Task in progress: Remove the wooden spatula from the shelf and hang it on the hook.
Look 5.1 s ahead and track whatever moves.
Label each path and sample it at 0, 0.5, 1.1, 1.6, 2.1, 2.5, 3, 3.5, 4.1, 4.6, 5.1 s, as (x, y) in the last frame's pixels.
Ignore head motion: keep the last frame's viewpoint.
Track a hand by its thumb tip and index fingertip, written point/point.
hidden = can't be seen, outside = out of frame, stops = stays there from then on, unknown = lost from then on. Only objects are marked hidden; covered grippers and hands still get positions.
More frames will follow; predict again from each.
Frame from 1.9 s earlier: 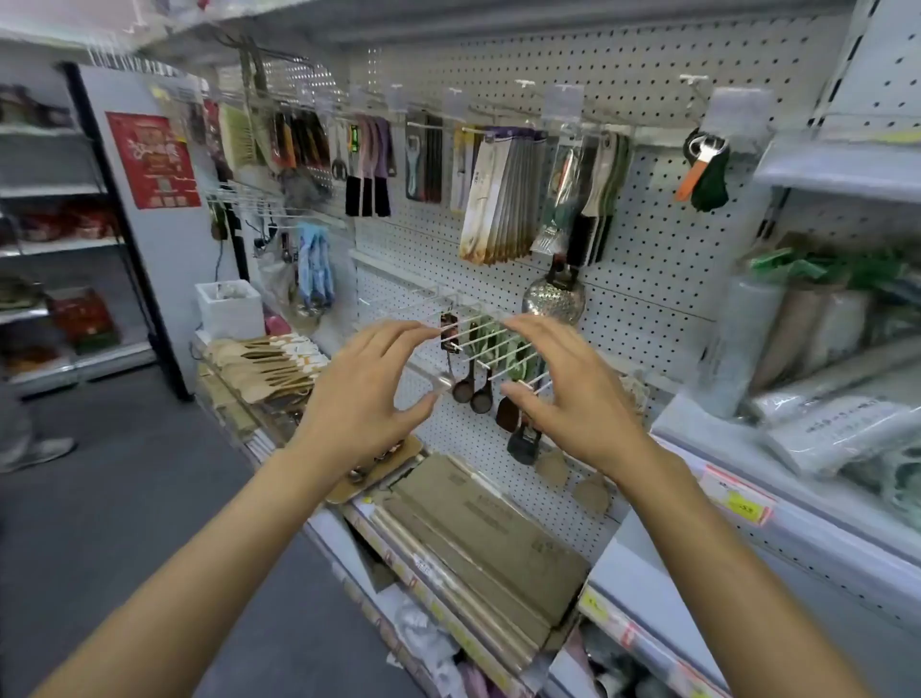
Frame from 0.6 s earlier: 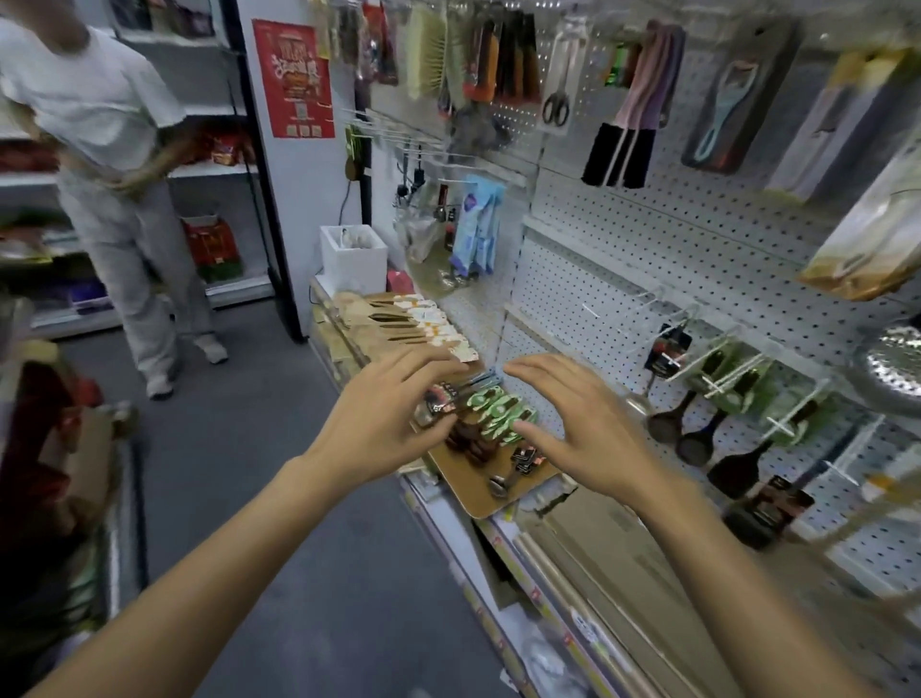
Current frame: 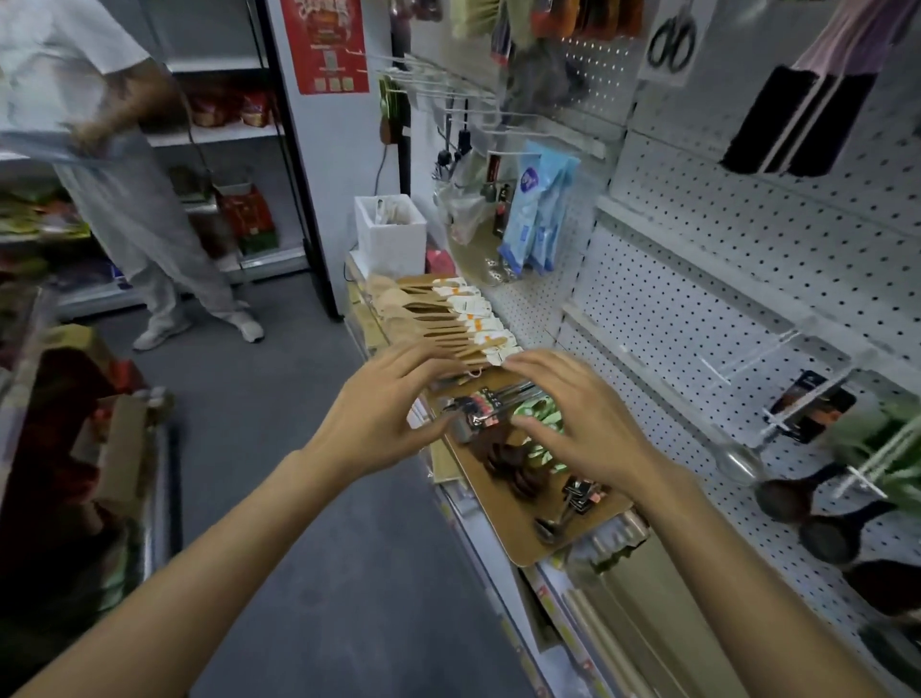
wooden spatula with orange-striped card: hidden (457, 353) (457, 353) (457, 353) (457, 353) (459, 352) (462, 365) (443, 345) (414, 330) (454, 330) (472, 396)
wooden spatula with white barcode card: hidden (462, 362) (462, 362) (462, 362) (462, 362) (462, 362) (459, 361) (446, 347) (434, 326) (437, 338) (445, 410)
left hand: (456, 412)/(461, 368) (369, 321)/(378, 295) (366, 277)/(379, 262) (404, 277)/(416, 267) (428, 305)/(436, 303) (437, 342)/(440, 345) (454, 352)/(446, 354) (430, 332)/(426, 332) (403, 314)/(399, 311) (426, 307)/(426, 307) (434, 366)/(435, 367)
right hand: (510, 414)/(504, 359) (411, 331)/(414, 297) (394, 287)/(403, 265) (431, 282)/(439, 269) (445, 322)/(451, 321) (454, 354)/(449, 353) (456, 357)/(454, 352) (435, 342)/(436, 339) (421, 317)/(424, 316) (428, 324)/(422, 318) (431, 385)/(425, 390)

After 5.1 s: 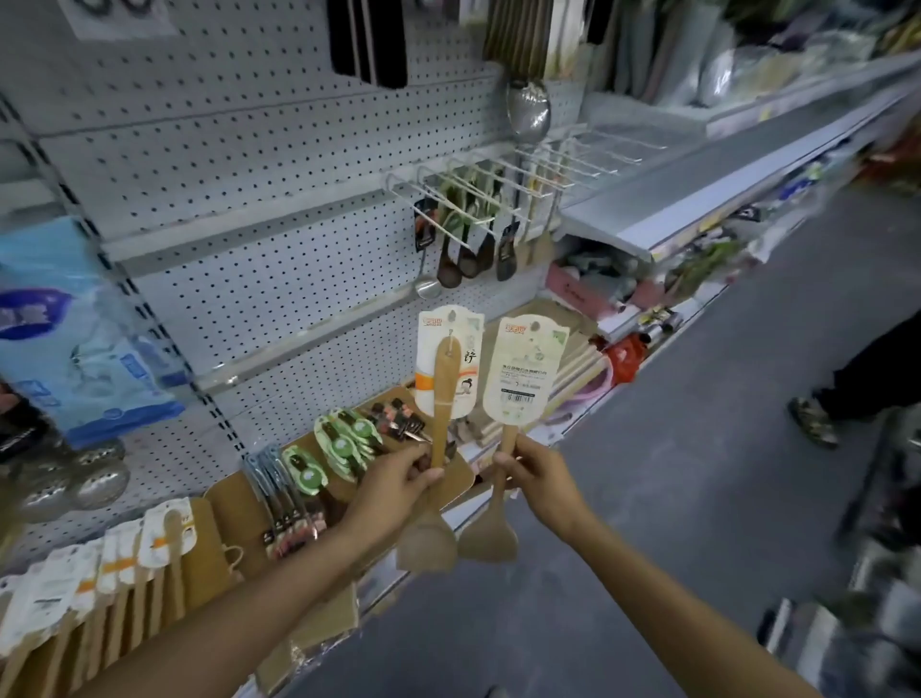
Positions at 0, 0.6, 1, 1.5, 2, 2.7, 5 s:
wooden spatula with orange-striped card: (437, 446) (585, 398) (595, 334) (601, 293) (623, 274) (614, 253) (610, 253)
wooden spatula with white barcode card: (508, 442) (646, 397) (653, 340) (647, 299) (656, 275) (635, 253) (536, 225)
left hand: (443, 470)/(437, 473) (600, 409)/(600, 411) (610, 336)/(608, 341) (615, 288)/(612, 293) (637, 270)/(641, 269) (634, 244)/(630, 250) (627, 244)/(626, 248)
right hand: (496, 452)/(496, 463) (649, 401)/(650, 397) (655, 332)/(651, 332) (652, 284)/(647, 284) (672, 256)/(668, 258) (649, 229)/(649, 234) (597, 203)/(593, 199)

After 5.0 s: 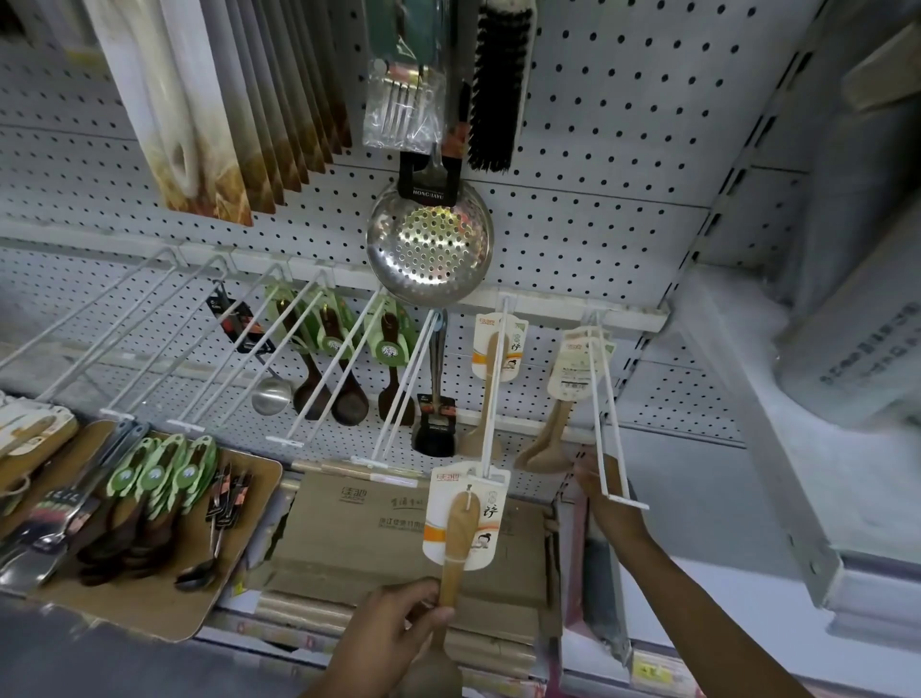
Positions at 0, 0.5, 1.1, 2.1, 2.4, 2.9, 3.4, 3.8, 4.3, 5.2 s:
wooden spatula with orange-striped card: (449, 583) (466, 570) (468, 543) (485, 443) (486, 411) (495, 402) stops
left hand: (450, 607)/(446, 610) (466, 593)/(454, 593) (463, 580)/(458, 578) (470, 476)/(477, 480) (447, 488)/(453, 459) (339, 516)/(336, 482) (51, 661)/(51, 611) outside outside outside
right hand: (583, 470)/(577, 459) (474, 563)/(476, 531) (476, 502)/(471, 493) (495, 403)/(496, 398) (498, 419)/(507, 414) (398, 492)/(384, 469) (116, 616)/(104, 571) outside outside outside

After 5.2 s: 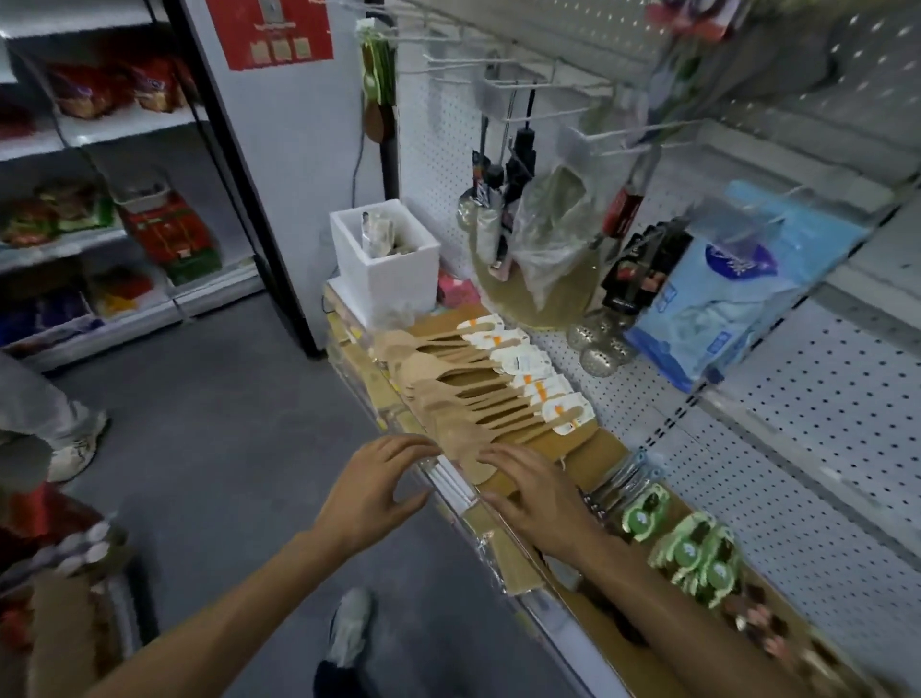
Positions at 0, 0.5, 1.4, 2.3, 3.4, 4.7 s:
wooden spatula with white barcode card: hidden (483, 388) (506, 429) (499, 441) outside hidden
wooden spatula with orange-striped card: (527, 436) (527, 436) (519, 439) (520, 498) outside hidden
left hand: (435, 488)/(439, 451) (444, 423)/(461, 408) (507, 435)/(502, 440) (464, 469)/(495, 453) outside unknown
right hand: (479, 490)/(477, 456) (482, 448)/(494, 430) (512, 440)/(512, 444) (496, 505)/(508, 506) outside unknown

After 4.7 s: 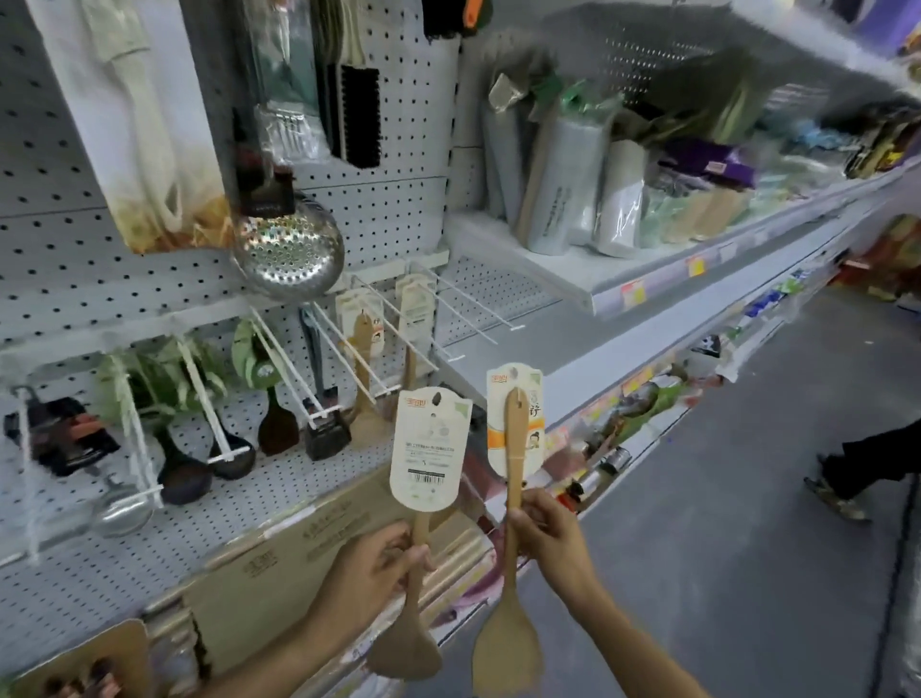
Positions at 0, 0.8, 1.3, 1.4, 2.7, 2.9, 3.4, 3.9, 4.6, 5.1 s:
wooden spatula with white barcode card: (420, 535) (466, 489) (455, 482) (447, 480) (458, 468) (455, 475) (451, 475) (424, 437) (392, 404) (371, 374)
wooden spatula with orange-striped card: (512, 525) (495, 456) (463, 412) (453, 396) (415, 354) stops
left hand: (422, 548)/(428, 554) (486, 486)/(482, 487) (466, 472)/(466, 472) (459, 467)/(453, 468) (475, 484)/(481, 475) (471, 499)/(471, 494) (464, 499)/(470, 488) (435, 459)/(447, 444) (408, 427)/(414, 422) (396, 443)/(387, 422)
right hand: (515, 513)/(511, 516) (505, 444)/(507, 448) (468, 402)/(467, 400) (460, 384)/(458, 389) (451, 429)/(440, 418) (446, 434)/(438, 423) (442, 433)/(434, 420) (409, 394)/(403, 383) (379, 365)/(372, 356) (406, 375)/(395, 361)

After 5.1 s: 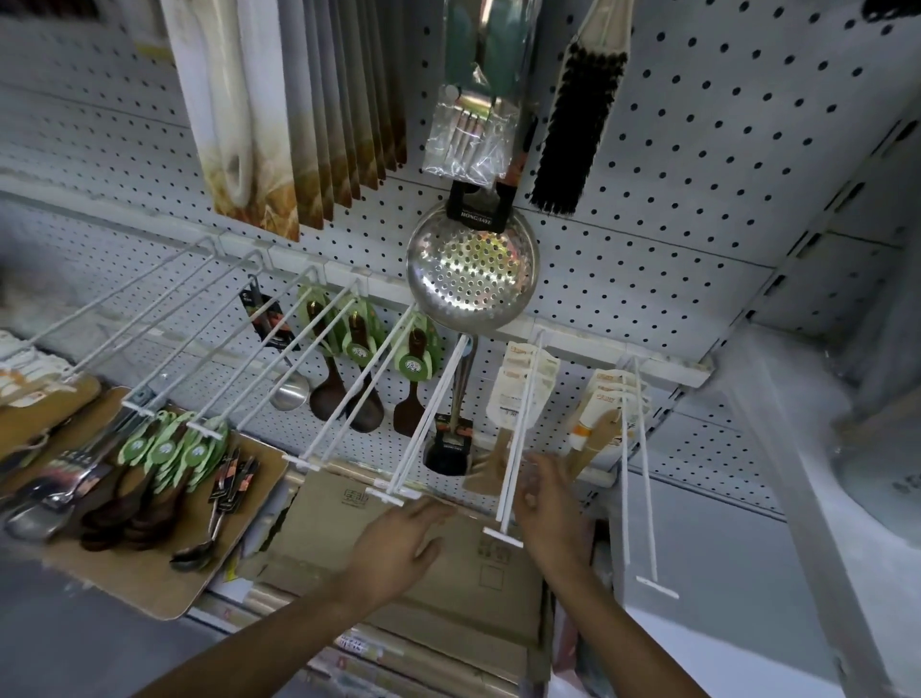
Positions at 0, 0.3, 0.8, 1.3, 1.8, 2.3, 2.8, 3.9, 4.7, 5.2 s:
left hand: (440, 538)/(457, 507) (369, 536)/(377, 501) (122, 631)/(132, 584) outside outside outside outside outside outside outside
right hand: (507, 481)/(515, 455) (429, 522)/(418, 493) (176, 607)/(169, 559) outside outside outside outside outside outside outside

